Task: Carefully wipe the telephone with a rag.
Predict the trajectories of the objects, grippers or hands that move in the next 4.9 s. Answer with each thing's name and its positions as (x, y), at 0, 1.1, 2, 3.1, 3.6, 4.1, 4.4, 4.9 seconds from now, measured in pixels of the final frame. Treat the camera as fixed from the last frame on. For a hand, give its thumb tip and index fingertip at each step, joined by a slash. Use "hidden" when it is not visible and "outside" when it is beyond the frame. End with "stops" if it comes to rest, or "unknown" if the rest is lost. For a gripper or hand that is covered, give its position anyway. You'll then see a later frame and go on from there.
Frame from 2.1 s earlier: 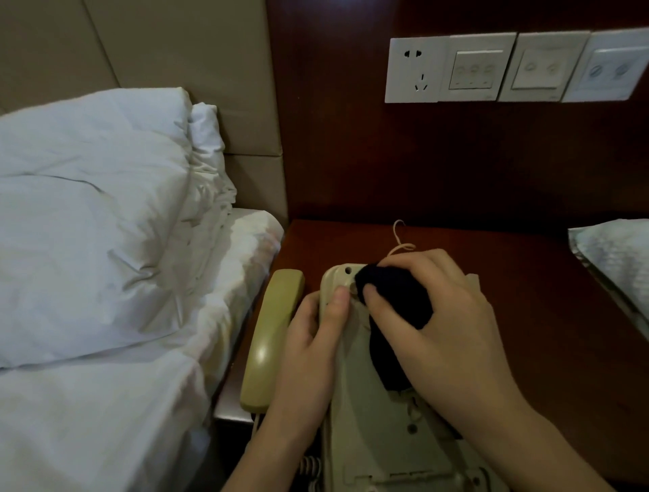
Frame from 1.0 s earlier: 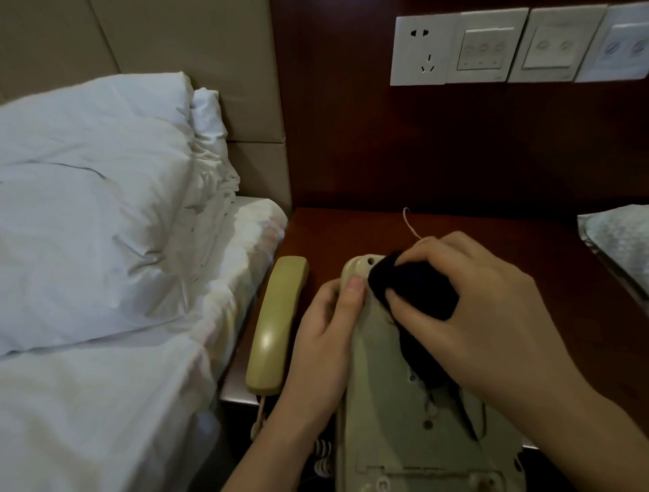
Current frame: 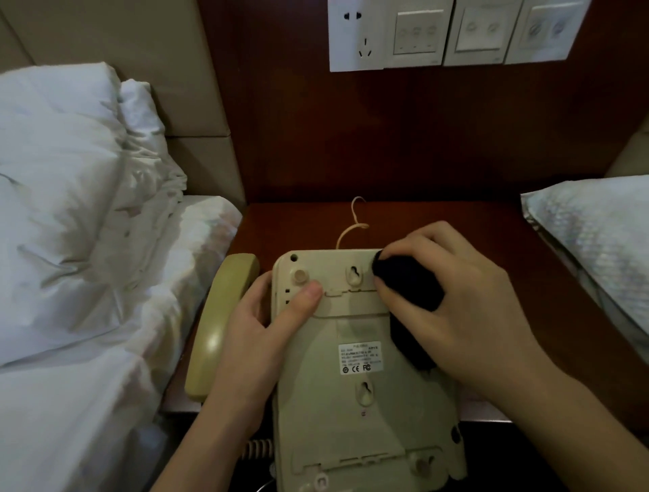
beige telephone base: (363, 367) (358, 370) (367, 373) (360, 368) (355, 366) (348, 368) (352, 356) (354, 357)
black rag: (411, 296) (441, 343) (341, 355) (316, 361) (313, 397) (337, 394) (388, 358) (339, 410)
left hand: (320, 296)/(314, 269) (307, 286)/(309, 273) (307, 280)/(325, 279) (294, 279)/(314, 282) (287, 275)/(309, 273) (279, 273)/(303, 275) (322, 297)/(302, 279) (321, 313)/(315, 274)
right hand: (377, 283)/(375, 260) (408, 355)/(404, 313) (316, 377)/(308, 330) (298, 375)/(278, 332) (295, 413)/(273, 371) (320, 425)/(304, 376) (359, 357)/(362, 319) (308, 429)/(297, 384)

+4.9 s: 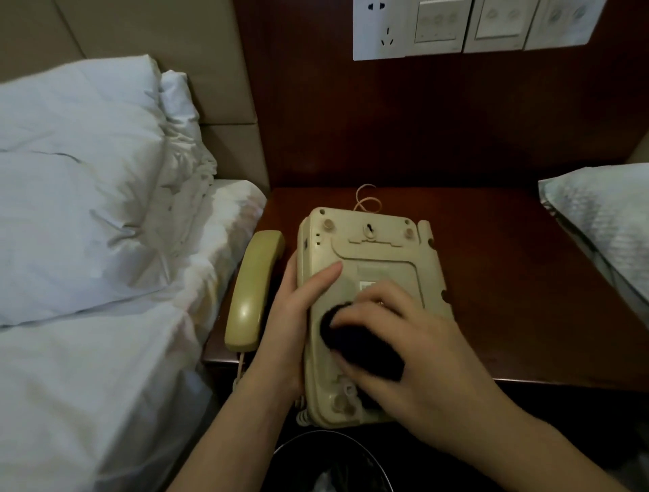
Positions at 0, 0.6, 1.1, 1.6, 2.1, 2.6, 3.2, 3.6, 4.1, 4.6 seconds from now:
beige telephone base: (373, 312) (375, 309) (371, 301) (359, 296) (366, 295) (356, 292) (351, 292) (355, 292) (351, 292) (343, 291)
black rag: (362, 347) (434, 310) (416, 291) (423, 376) (414, 387) (432, 380) (386, 397) (400, 354) (388, 352) (459, 358)
left hand: (346, 272)/(340, 242) (343, 288)/(339, 242) (343, 278)/(332, 239) (327, 279)/(319, 241) (333, 276)/(329, 246) (323, 275)/(319, 248) (316, 274)/(312, 247) (324, 274)/(317, 248) (316, 274)/(310, 245) (309, 273)/(302, 240)
right hand: (335, 362)/(326, 323) (406, 301)/(408, 273) (394, 279)/(399, 253) (401, 399)/(389, 357) (394, 416)/(379, 371) (398, 381)/(405, 352) (358, 415)/(354, 374) (366, 366)/(370, 331) (358, 368)/(352, 333) (429, 366)/(424, 339)

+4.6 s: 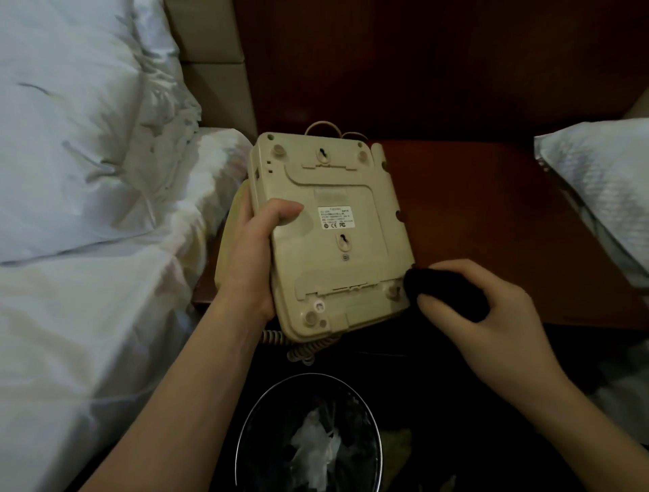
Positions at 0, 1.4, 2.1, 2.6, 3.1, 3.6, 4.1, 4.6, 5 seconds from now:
beige telephone base: (335, 233) (369, 237) (352, 230) (336, 225) (340, 228) (373, 238) (382, 244) (380, 254) (371, 249)
black rag: (446, 292) (482, 215) (443, 226) (454, 254) (452, 255) (507, 166) (443, 129) (353, 135) (399, 129)
left hand: (300, 212)/(293, 182) (317, 216)/(355, 204) (316, 214)/(336, 193) (291, 202)/(326, 186) (294, 204)/(332, 191) (331, 216)/(337, 190) (343, 245)/(355, 205) (351, 240)/(361, 194) (339, 230)/(343, 190)
right hand: (416, 301)/(413, 276) (497, 177)/(481, 164) (415, 216)/(419, 191) (417, 261)/(411, 221) (424, 262)/(418, 228) (481, 145)/(537, 81) (411, 92)/(393, 109) (311, 90)/(326, 115) (376, 109)/(367, 86)

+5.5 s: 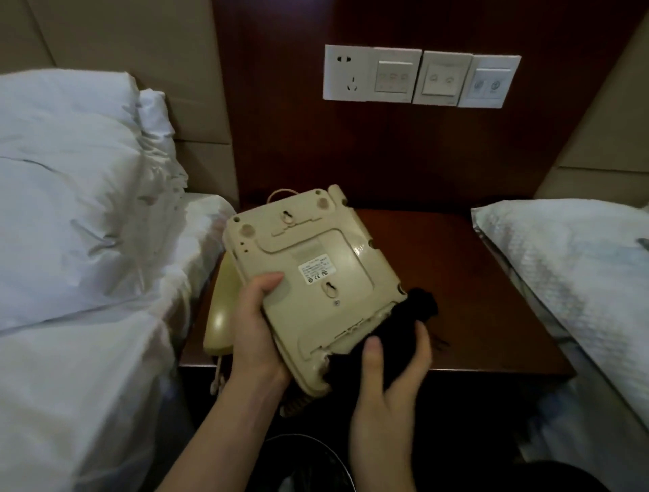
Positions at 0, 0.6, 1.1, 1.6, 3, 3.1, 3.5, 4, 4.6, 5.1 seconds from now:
beige telephone base: (316, 284) (307, 273) (289, 274) (290, 275) (369, 264) (371, 270) (358, 287) (357, 290) (363, 288) (358, 287)
beige telephone handset: (222, 306) (222, 306) (222, 306) (222, 306) (222, 306) (222, 306) (222, 306) (236, 292) (332, 270) (326, 274)
black rag: (385, 345) (350, 373) (375, 371) (400, 347) (437, 259) (440, 273) (433, 300) (430, 307) (437, 309) (432, 302)
left hand: (282, 276)/(303, 253) (272, 271)/(284, 252) (252, 268)/(261, 247) (248, 267)/(276, 247) (359, 242)/(352, 229) (349, 256)/(336, 242) (325, 263)/(285, 255) (258, 275)/(233, 273) (332, 263)/(322, 234) (322, 258)/(314, 261)
right hand: (375, 340)/(415, 313) (348, 350)/(380, 330) (356, 370)/(368, 345) (404, 347)/(387, 326) (403, 241)/(400, 250) (407, 254)/(403, 264) (397, 277)/(403, 284) (396, 281)/(403, 287) (401, 287)/(402, 293) (395, 269)/(397, 294)

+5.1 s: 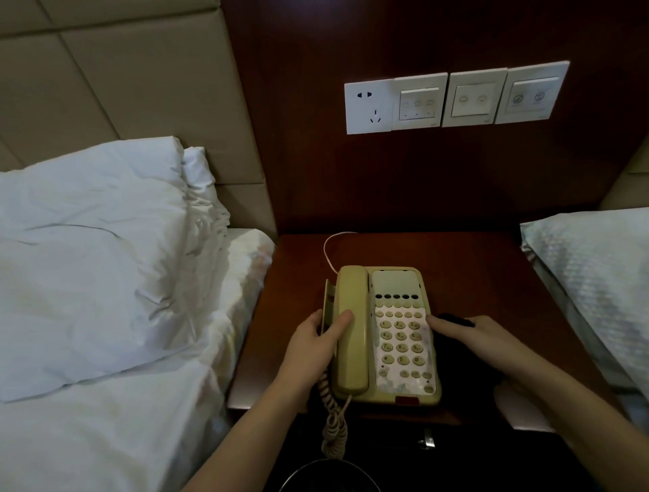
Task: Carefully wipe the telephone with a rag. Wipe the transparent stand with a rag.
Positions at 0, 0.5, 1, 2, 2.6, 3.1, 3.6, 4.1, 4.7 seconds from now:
beige telephone base: (386, 334) (317, 281) (312, 260) (306, 253) stops
beige telephone handset: (352, 329) (292, 281) (290, 260) hidden hidden hidden (280, 250) stops
black rag: (462, 358) (366, 296) (352, 274) outside outside outside outside (432, 394) (470, 376)
transparent acrylic stand: hidden hidden hidden outside outside outside outside (372, 344) (380, 377)
left hand: (348, 310)/(342, 307) (278, 252)/(285, 261) (277, 233)/(280, 245) outside outside outside (574, 320)/(583, 332) (339, 328)/(345, 317) (338, 358)/(368, 383)
right hand: (421, 323)/(426, 344) (338, 260)/(344, 279) (327, 239)/(336, 253) outside outside outside outside (415, 369)/(411, 352) (458, 364)/(477, 319)

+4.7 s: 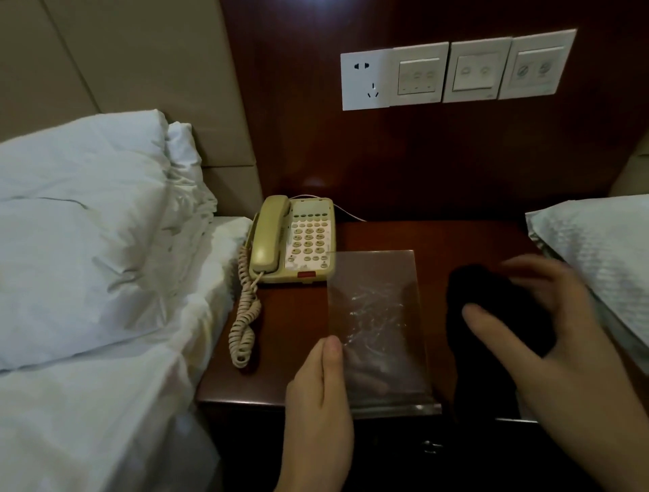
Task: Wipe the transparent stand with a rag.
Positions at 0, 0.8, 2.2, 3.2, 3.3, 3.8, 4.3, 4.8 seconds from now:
black rag: (495, 330) (406, 289) (400, 285) (430, 287) (434, 307) (444, 293) (446, 295) (461, 348)
transparent acrylic stand: (379, 333) (383, 365) (393, 373) (375, 343) (373, 331) (382, 344) (355, 351) (358, 351)
left hand: (328, 330)/(363, 362) (326, 335)/(373, 373) (348, 338)/(377, 377) (325, 325)/(348, 358) (333, 317)/(347, 352) (349, 329)/(346, 372) (337, 332)/(323, 363) (340, 319)/(334, 316)
right hand: (479, 314)/(501, 261) (389, 287)/(395, 263) (388, 277)/(393, 250) (403, 281)/(423, 256) (402, 306)/(437, 279) (424, 261)/(421, 260) (424, 266)/(424, 275) (432, 329)/(435, 343)

